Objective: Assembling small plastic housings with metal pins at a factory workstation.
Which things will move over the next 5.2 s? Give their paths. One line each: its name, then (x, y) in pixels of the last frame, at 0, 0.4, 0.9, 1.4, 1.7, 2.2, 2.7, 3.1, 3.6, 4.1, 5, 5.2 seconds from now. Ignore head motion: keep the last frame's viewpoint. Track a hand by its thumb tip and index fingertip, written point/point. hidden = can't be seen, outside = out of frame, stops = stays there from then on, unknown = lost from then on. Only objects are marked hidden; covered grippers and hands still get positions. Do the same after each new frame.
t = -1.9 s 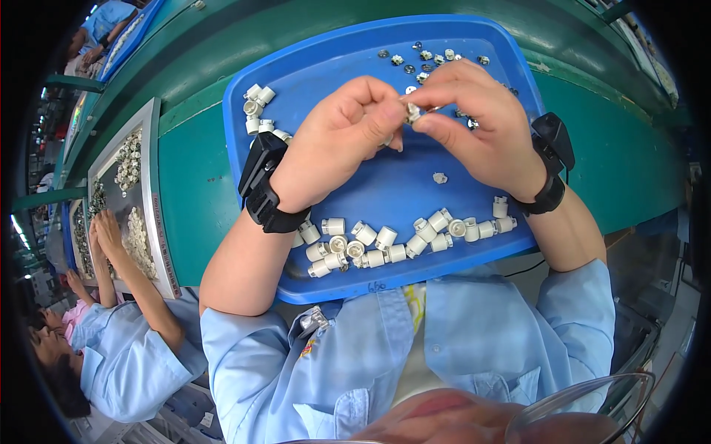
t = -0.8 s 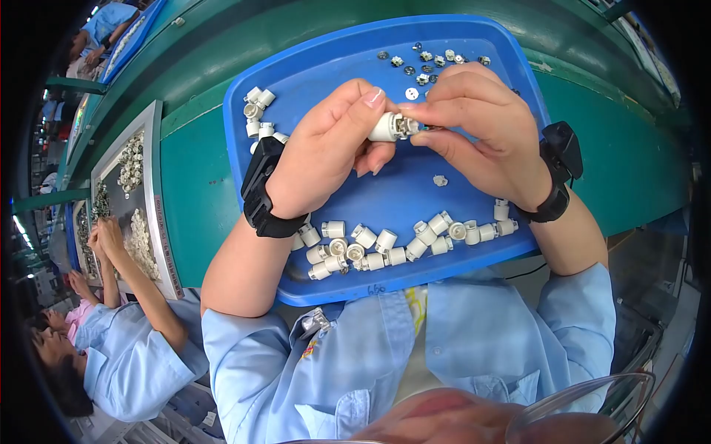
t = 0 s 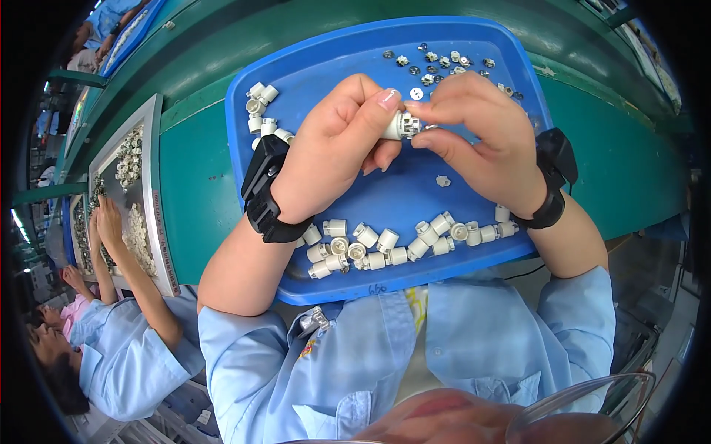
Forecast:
white cylindrical plastic housing: (392, 125) (393, 126) (404, 135) (407, 138) (415, 142) (388, 116) (410, 146) (412, 149) (417, 148) (437, 120) (472, 89) (495, 17)
small white and metal contact insert: (411, 125) (409, 126) (416, 137) (418, 139) (421, 145) (402, 117) (419, 148) (420, 153) (424, 162) (440, 138) (475, 106) hidden
small metal pin tool: (431, 127) hidden hidden hidden hidden (417, 124) hidden hidden hidden hidden hidden hidden
left hand: (392, 91)/(397, 116) (389, 92)/(393, 115) (404, 111)/(394, 128) (402, 119)/(393, 131) (410, 129)/(397, 132) (372, 86)/(386, 107) (406, 125)/(393, 131) (405, 125)/(400, 131) (404, 108)/(407, 72) (412, 116)/(426, 92) (418, 108)/(414, 93) (430, 122)/(426, 114)
right hand: (424, 144)/(415, 111) (429, 139)/(421, 123) (424, 151)/(424, 126) (429, 158)/(425, 126) (432, 157)/(430, 128) (433, 134)/(429, 123) (422, 164)/(415, 127) (431, 167)/(415, 130) (417, 179)/(406, 117) (427, 153)/(432, 102) (472, 108)/(452, 47) (498, 29)/outside

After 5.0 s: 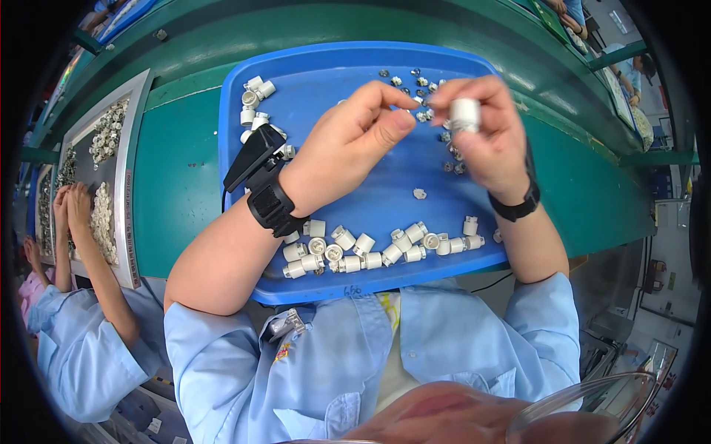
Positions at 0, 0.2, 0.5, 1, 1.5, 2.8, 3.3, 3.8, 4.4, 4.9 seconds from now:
white cylindrical plastic housing: (464, 113) (492, 56) (446, 13) hidden hidden hidden hidden hidden hidden hidden
white cylindrical plastic housing: (347, 106) (347, 106) (347, 106) (347, 106) hidden (369, 117) (371, 122) (372, 123) (381, 137) (369, 127)
small white and metal contact insert: hidden hidden hidden hidden hidden (415, 116) (409, 126) (409, 129) (417, 135) (410, 131)
small metal pin tool: hidden hidden hidden hidden hidden (419, 99) (418, 147) (416, 147) (426, 143) (434, 141)
left hand: (416, 123)/(410, 111) (420, 138)/(415, 131) (422, 156)/(418, 147) (426, 204)/(426, 180) (355, 126)/(354, 107) (400, 120)/(398, 123) (405, 133)/(411, 126) (406, 133)/(413, 122) (414, 145)/(415, 145) (407, 130)/(407, 136)
right hand: (462, 129)/(454, 76) (492, 67)/(481, 35) (447, 2)/outside outside outside (420, 131)/(421, 83) (433, 140)/(428, 116) (433, 148)/(435, 130) (427, 150)/(427, 126) (426, 144)/(426, 125)

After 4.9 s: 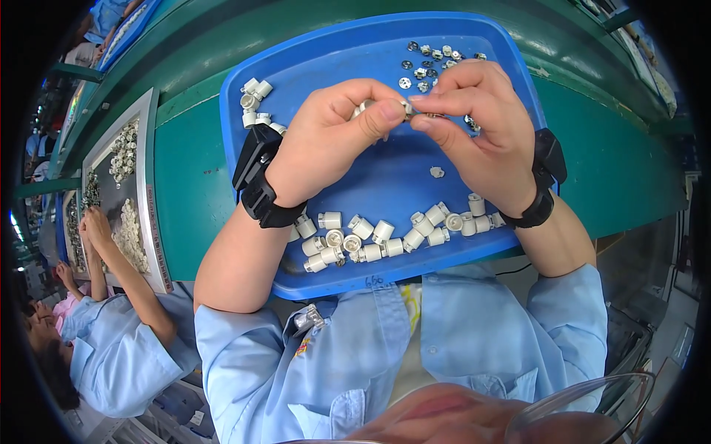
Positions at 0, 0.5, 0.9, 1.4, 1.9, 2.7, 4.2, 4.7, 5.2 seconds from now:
white cylindrical plastic housing: (362, 110) (377, 112) (395, 105) (397, 112) (395, 118) (397, 120) (396, 125) (400, 126) (401, 128)
small white and metal contact insert: (407, 108) (420, 114) (436, 93) (416, 115) (411, 118) (411, 121) (414, 128) stops
small metal pin tool: (434, 115) (450, 109) (446, 112) (441, 117) (432, 123) (429, 131) (432, 139) (431, 131) (429, 123)
left hand: (401, 108)/(406, 114) (406, 120)/(406, 104) (407, 119)/(404, 81) (385, 97)/(398, 97) (389, 97)/(396, 106) (393, 98)/(390, 107) (392, 101)/(395, 111) (398, 109)/(397, 110) (390, 110)/(396, 108)
right hand: (427, 120)/(423, 99) (426, 126)/(419, 98) (441, 111)/(436, 81) (429, 132)/(421, 102) (425, 136)/(418, 105) (420, 137)/(420, 111) (424, 142)/(425, 127) (425, 142)/(429, 128) (424, 145)/(420, 120)

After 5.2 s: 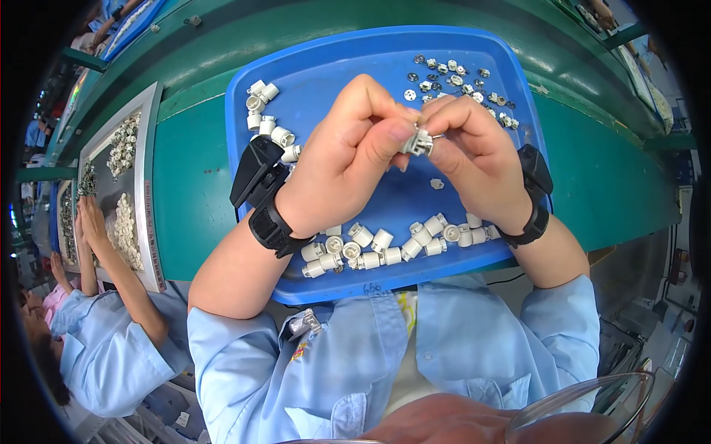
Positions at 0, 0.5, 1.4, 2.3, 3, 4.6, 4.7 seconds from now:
white cylindrical plastic housing: (413, 141) (420, 150) (425, 155) (422, 138) (433, 167) (417, 147) (417, 146)
small white and metal contact insert: (424, 143) (430, 151) hidden (426, 154) (434, 178) (421, 164) (421, 163)
left hand: (404, 123)/(408, 120) (418, 139)/(416, 130) (415, 159)/(414, 152) (419, 130)/(425, 76) (436, 163)/(452, 102) (412, 130)/(426, 79) (412, 129)/(427, 80)
right hand: (431, 157)/(429, 133) (435, 167)/(430, 139) (427, 163)/(434, 157) (418, 178)/(409, 107) (417, 201)/(424, 141) (414, 184)/(413, 122) (413, 182)/(414, 121)

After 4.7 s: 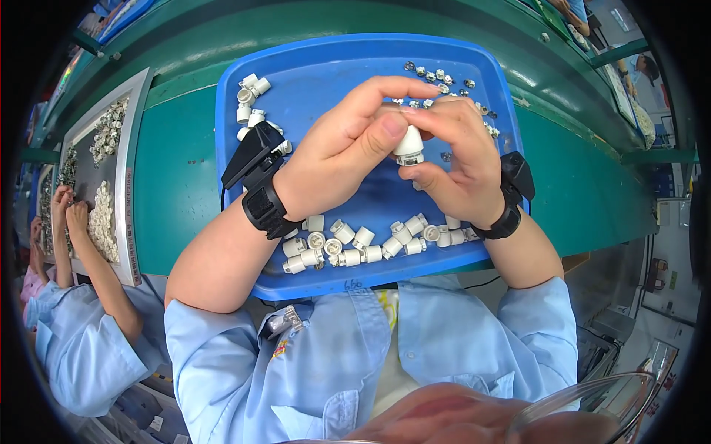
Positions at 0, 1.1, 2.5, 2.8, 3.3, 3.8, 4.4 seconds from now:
white cylindrical plastic housing: (408, 142) (562, 229) (521, 270) (520, 270) (520, 276) stops
small white and metal contact insert: (410, 159) (555, 226) (517, 265) (517, 266) (517, 270) stops
left hand: (406, 125)/(420, 82) (409, 160)/(425, 135) (401, 177)/(405, 165) (409, 183)/(413, 168) (401, 184)/(405, 170) (401, 189)/(405, 175) (396, 195)/(399, 180)
right hand: (401, 178)/(406, 119) (555, 232)/(554, 218) (510, 271)/(519, 266) (511, 273)/(522, 270) (512, 276)/(521, 274) (511, 277)/(522, 275) (509, 281)/(521, 279)

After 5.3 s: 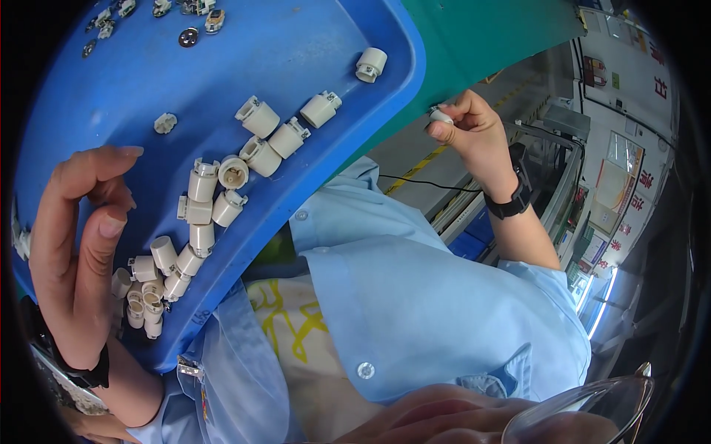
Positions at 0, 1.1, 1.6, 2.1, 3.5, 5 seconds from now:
white cylindrical plastic housing: (442, 117) (469, 130) (489, 134) (484, 123) (362, 189) (361, 199)
small white and metal contact insert: (433, 112) (456, 124) (471, 121) (474, 102) hidden hidden
small metal pin tool: hidden (442, 118) (452, 111) (452, 85) hidden hidden
left hand: (112, 216)/(122, 164) (115, 172)/(122, 129) (121, 172)/(130, 129) (131, 173)/(134, 135) (116, 193)/(121, 147) (108, 205)/(117, 149)
right hand: (432, 130)/(448, 119) (480, 139)/(466, 115) (509, 176)/(488, 104) (498, 166)/(494, 93) (354, 212)/(373, 177) (341, 225)/(372, 196)

